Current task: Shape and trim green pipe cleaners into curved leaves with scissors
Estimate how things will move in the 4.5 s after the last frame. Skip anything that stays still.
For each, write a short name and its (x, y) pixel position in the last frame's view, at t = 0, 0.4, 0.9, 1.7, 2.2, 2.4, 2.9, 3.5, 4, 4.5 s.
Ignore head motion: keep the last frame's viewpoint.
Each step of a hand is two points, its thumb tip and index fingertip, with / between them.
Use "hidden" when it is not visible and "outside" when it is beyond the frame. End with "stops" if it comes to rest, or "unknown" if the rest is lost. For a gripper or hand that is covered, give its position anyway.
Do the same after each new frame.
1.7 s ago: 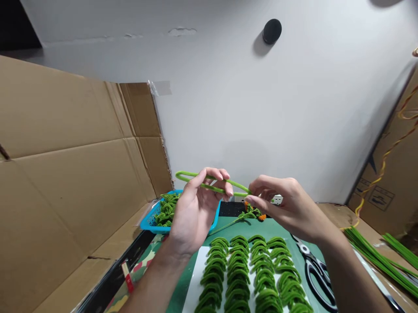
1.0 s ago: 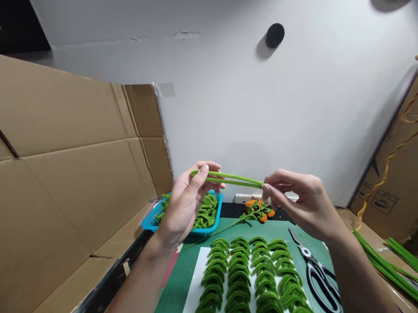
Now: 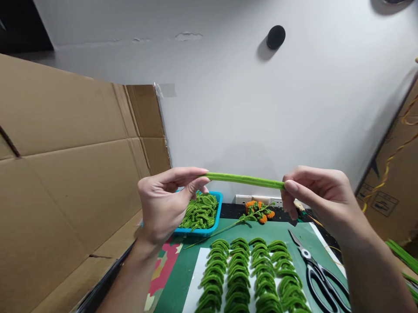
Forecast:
folded green pipe cleaner: (244, 180) (244, 181) (239, 177) (235, 202) (235, 196) (236, 198) (237, 196) (254, 224) (260, 221) (264, 219)
left hand: (211, 177)/(208, 173) (204, 176)/(203, 175) (215, 176)/(210, 166) (213, 175)/(215, 172) (217, 173)/(217, 167) (221, 176)/(218, 165) (222, 176)/(219, 166) (250, 201)/(249, 193) (251, 203)/(251, 194) (244, 194)/(243, 186)
right hand: (283, 187)/(284, 196) (285, 189)/(284, 199) (280, 186)/(281, 199) (257, 230)/(275, 242) (258, 225)/(272, 232) (260, 228)/(279, 236) (254, 224)/(270, 231) (252, 217)/(258, 229) (251, 212)/(261, 221) (252, 206)/(257, 211)

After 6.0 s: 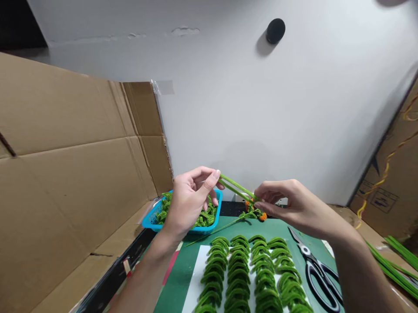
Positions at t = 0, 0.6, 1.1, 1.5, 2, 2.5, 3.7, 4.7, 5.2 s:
folded green pipe cleaner: (236, 187) (234, 189) (236, 190) (232, 184) (234, 190) (251, 201) (250, 187) (253, 175) (256, 175)
left hand: (224, 173)/(221, 182) (216, 168)/(216, 177) (213, 166)/(212, 177) (209, 164)/(209, 173) (230, 179)/(223, 180) (244, 188)/(242, 190) (249, 195)/(248, 207) (231, 178)/(227, 183) (226, 175)/(223, 184)
right hand: (255, 207)/(257, 210) (255, 209)/(254, 212) (253, 213)/(250, 207) (253, 213)/(249, 208) (249, 206)/(242, 195) (247, 195)/(239, 190) (257, 185)/(258, 178) (279, 169)/(282, 165) (284, 174)/(290, 168)

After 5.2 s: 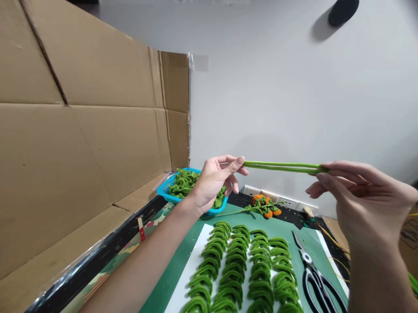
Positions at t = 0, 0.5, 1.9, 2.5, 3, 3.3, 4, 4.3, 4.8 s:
folded green pipe cleaner: (282, 167) (280, 168) (251, 201) (246, 203) (245, 203) (244, 204) (246, 205) stops
left hand: (250, 160)/(242, 169) (251, 160)/(244, 168) (244, 180)/(241, 186) (247, 184)/(245, 188) (248, 187)/(244, 192) (247, 189)/(243, 193) (248, 192)/(243, 197) (249, 194)/(242, 199) (249, 194)/(241, 200)
right hand: (315, 173)/(324, 168) (318, 174)/(325, 171) (261, 191)/(257, 193) (252, 194)/(249, 198) stops

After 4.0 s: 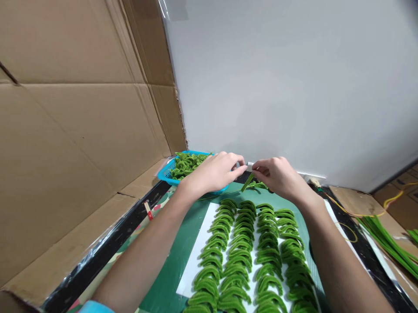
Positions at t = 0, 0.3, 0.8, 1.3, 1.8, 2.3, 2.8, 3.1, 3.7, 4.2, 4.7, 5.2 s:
folded green pipe cleaner: (248, 182) (248, 180) (249, 180) (249, 180) (245, 183) (254, 155) (262, 138) (278, 138) (273, 155) (283, 142) (280, 160) (286, 145)
left hand: (248, 168)/(244, 174) (250, 170)/(242, 177) (249, 170)/(242, 178) (250, 172)/(243, 179) (249, 175)/(244, 180) (250, 170)/(241, 174) (244, 146)/(244, 142) (243, 145)/(247, 135) (245, 148)/(242, 150) (245, 137)/(246, 135) (244, 129)/(236, 145) (265, 155)/(266, 146)
right hand: (255, 172)/(252, 176) (256, 171)/(252, 174) (256, 171)/(252, 175) (255, 171)/(251, 174) (252, 176)/(250, 180) (275, 152)/(268, 152) (301, 148)/(293, 149) (325, 155)/(310, 152) (345, 172)/(316, 161) (292, 192)/(272, 178) (374, 181)/(313, 178) (344, 140)/(330, 137)

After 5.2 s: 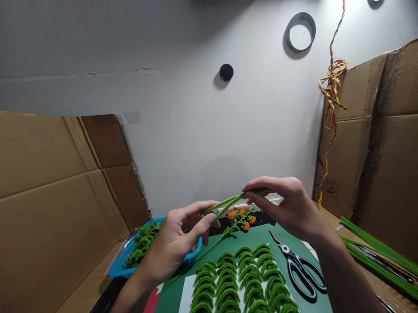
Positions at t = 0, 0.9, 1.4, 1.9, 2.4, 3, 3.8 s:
folded green pipe cleaner: (225, 204) (240, 210) (241, 214) (242, 213) (240, 211) (300, 249) (249, 209)
black and white scissors: (295, 263) (295, 263) (295, 263) (290, 241) (285, 216) (262, 211) hidden
left hand: (215, 216)/(220, 204) (223, 225)/(213, 248) (222, 230)/(217, 249) (222, 228)/(216, 242) (221, 215)/(218, 229) (266, 244)/(264, 258) (230, 219)/(235, 240)
right hand: (247, 196)/(242, 195) (262, 188)/(261, 193) (268, 234)/(270, 231) unknown

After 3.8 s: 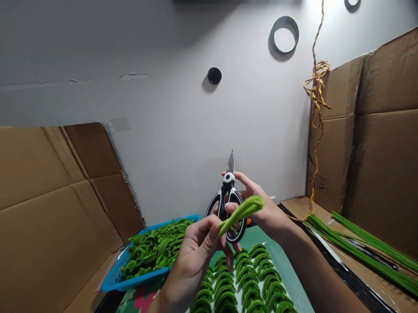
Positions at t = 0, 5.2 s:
folded green pipe cleaner: (240, 214) (259, 183)
black and white scissors: (228, 193) (291, 165)
left hand: (222, 226)/(227, 246) (241, 252)/(244, 257)
right hand: (227, 213)/(223, 176) (278, 175)/(273, 165)

